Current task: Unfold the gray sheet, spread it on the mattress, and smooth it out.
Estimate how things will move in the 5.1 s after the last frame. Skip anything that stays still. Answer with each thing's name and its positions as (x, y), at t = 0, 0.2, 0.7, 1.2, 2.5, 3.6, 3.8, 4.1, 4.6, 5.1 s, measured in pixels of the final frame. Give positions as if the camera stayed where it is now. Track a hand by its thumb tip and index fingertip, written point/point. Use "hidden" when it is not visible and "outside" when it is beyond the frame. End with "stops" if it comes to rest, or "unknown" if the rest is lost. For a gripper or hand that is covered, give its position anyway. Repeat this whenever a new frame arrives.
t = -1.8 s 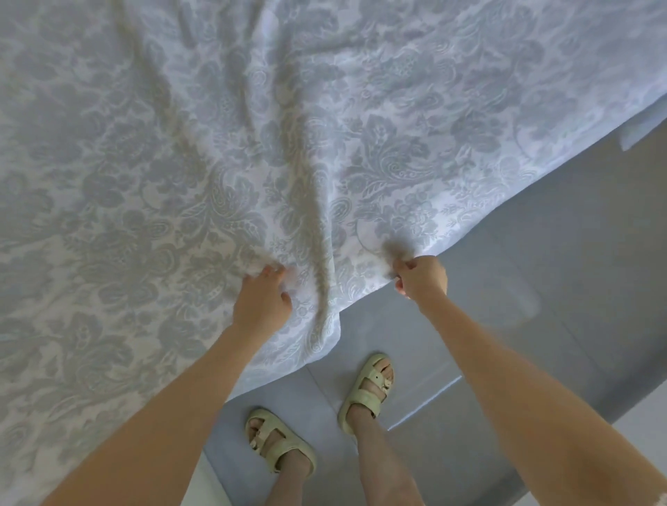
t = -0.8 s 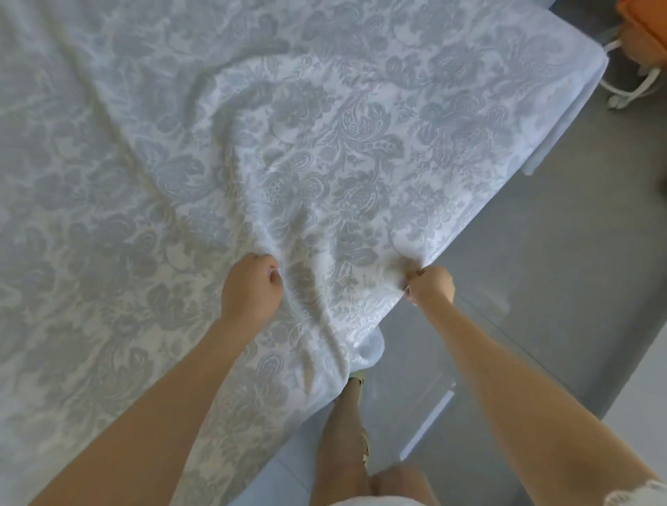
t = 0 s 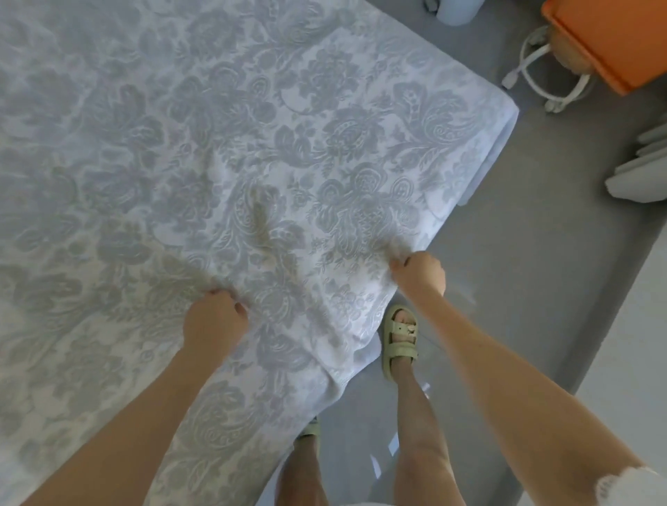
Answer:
gray floral sheet: (198, 209) (230, 194) (271, 141) (297, 118) (60, 219) (60, 219) (60, 219) outside outside outside
left hand: (233, 301)/(228, 312) (236, 285)/(234, 301) (335, 215)/(327, 208) (343, 208)/(352, 213) outside unknown
right hand: (396, 258)/(405, 277) (424, 245)/(444, 263) (496, 113)/(491, 139) (516, 113)/(523, 110) outside unknown

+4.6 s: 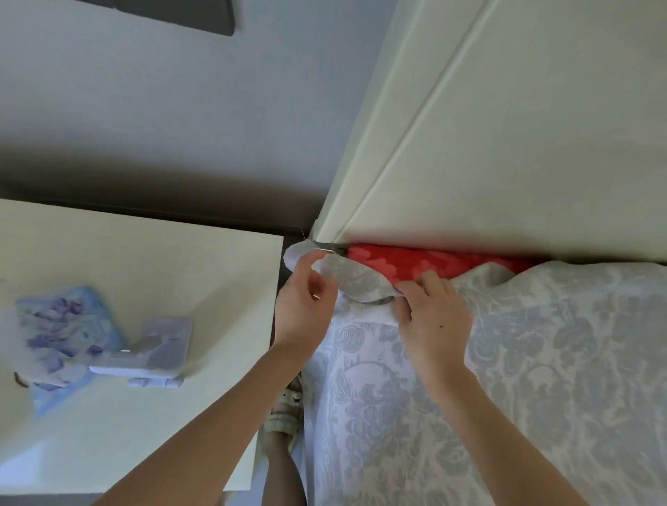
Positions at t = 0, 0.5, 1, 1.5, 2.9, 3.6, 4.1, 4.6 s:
gray floral sheet: (511, 386) (510, 457) (498, 412) (546, 383) (529, 417) (482, 393) (471, 385) (434, 373)
red floral mattress pad: (427, 263) (427, 263) hidden hidden (377, 299) hidden hidden hidden
left hand: (331, 281)/(335, 258) (344, 339)/(327, 340) (284, 241)/(288, 241) (383, 331)/(383, 329) (436, 299)/(445, 297) (384, 253)/(381, 267) (288, 230)/(297, 246) (362, 274)/(372, 257)
right hand: (409, 293)/(401, 292) (412, 373)/(417, 361) (520, 238)/(525, 242) (437, 246)/(438, 225) (512, 243)/(517, 193) (463, 242)/(471, 204) (395, 265)/(379, 246) (379, 252)/(374, 243)

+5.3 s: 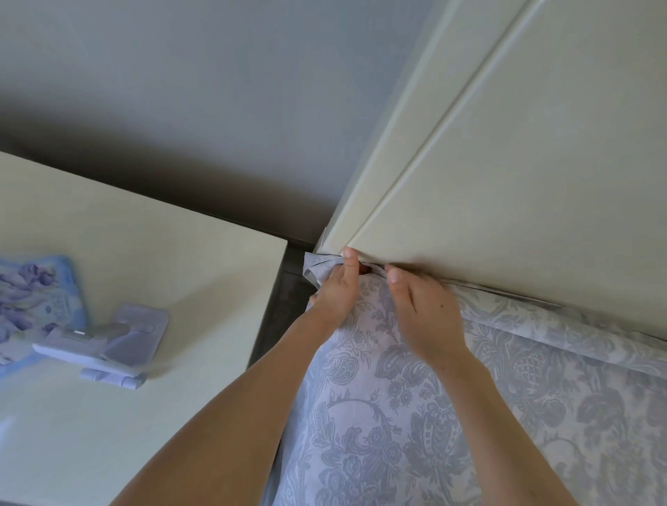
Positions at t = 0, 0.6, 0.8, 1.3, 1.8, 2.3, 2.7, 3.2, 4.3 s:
gray floral sheet: (438, 407) (430, 411) (432, 414) (442, 418) outside outside outside outside outside
left hand: (353, 241)/(369, 259) (328, 259)/(344, 274) (339, 261)/(351, 278) (351, 250)/(394, 279) (451, 262)/(495, 308) (464, 295)/(468, 337) (449, 289)/(470, 370) (456, 305)/(459, 351) (446, 284)/(478, 343)
right hand: (396, 271)/(378, 278) (389, 285)/(384, 264) (395, 287)/(386, 265) (422, 279)/(394, 268) (564, 349)/(541, 335) (576, 193)/(593, 174) (656, 285)/(531, 315) (518, 256)/(466, 341) (560, 245)/(508, 305)

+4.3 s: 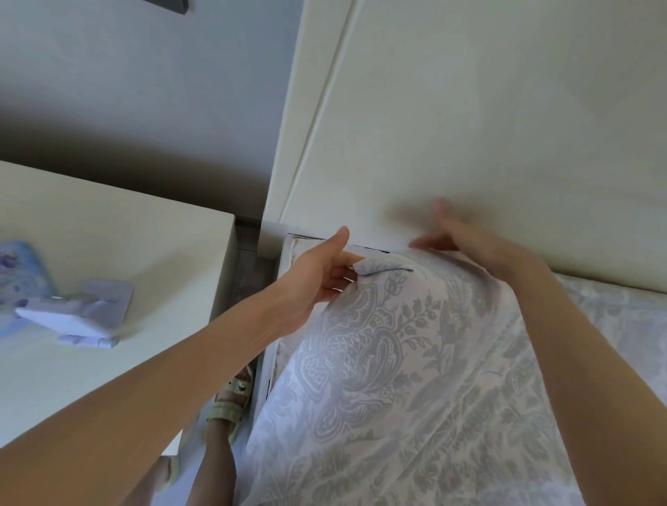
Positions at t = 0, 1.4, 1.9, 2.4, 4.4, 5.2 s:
gray floral sheet: (448, 396) hidden hidden hidden hidden (351, 352)

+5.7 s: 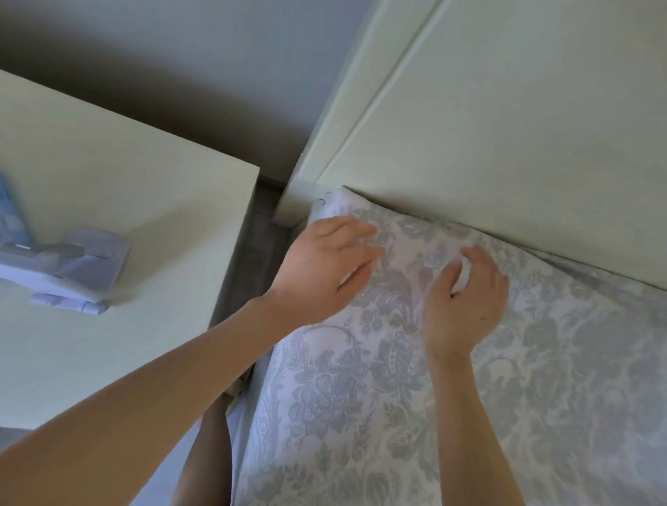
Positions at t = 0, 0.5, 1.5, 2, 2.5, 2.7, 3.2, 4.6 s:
gray floral sheet: (427, 386) (460, 382) (453, 378) (455, 434) (455, 449) (455, 449) (455, 449) hidden
left hand: (368, 254)/(375, 247) (378, 223)/(374, 203) (373, 229)/(371, 213) (346, 206)/(363, 202) (233, 465)/(244, 467) outside unknown
right hand: (457, 262)/(457, 252) (484, 247)/(481, 247) (495, 247)/(494, 257) (463, 239)/(461, 247) outside outside unknown

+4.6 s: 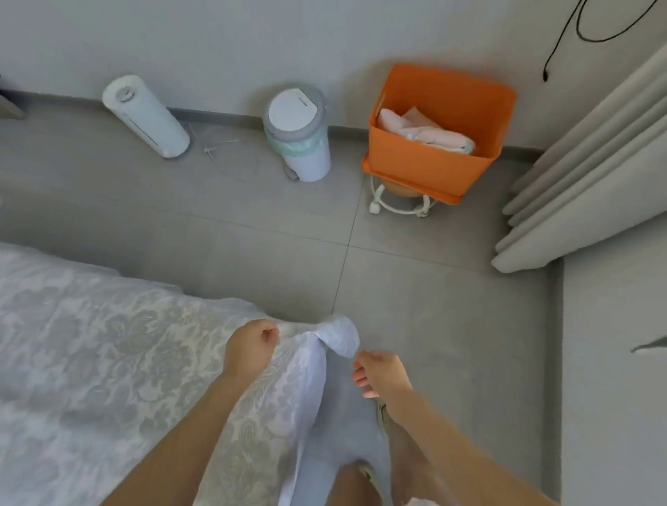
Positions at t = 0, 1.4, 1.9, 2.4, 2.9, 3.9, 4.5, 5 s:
gray floral sheet: (135, 376) (202, 365) (147, 390) (118, 422) (150, 421) (182, 430) (174, 410) (196, 393)
beige mat with red-flowered trim: hidden hidden (249, 388) (249, 388) (269, 347) (290, 344) (296, 343) (296, 343)
left hand: (269, 334)/(271, 341) (274, 318)/(263, 328) (189, 343)/(187, 361) (197, 349)/(194, 373) (210, 348)/(200, 364) (235, 338)/(227, 351) (241, 321)/(240, 347) (284, 305)/(276, 335)
right hand: (359, 356)/(354, 370) (301, 318)/(305, 316) (258, 314)/(268, 294) (240, 359)/(200, 378) (287, 422)/(286, 426) (292, 457)/(289, 471) (261, 348)/(229, 366) (286, 325)/(258, 344)

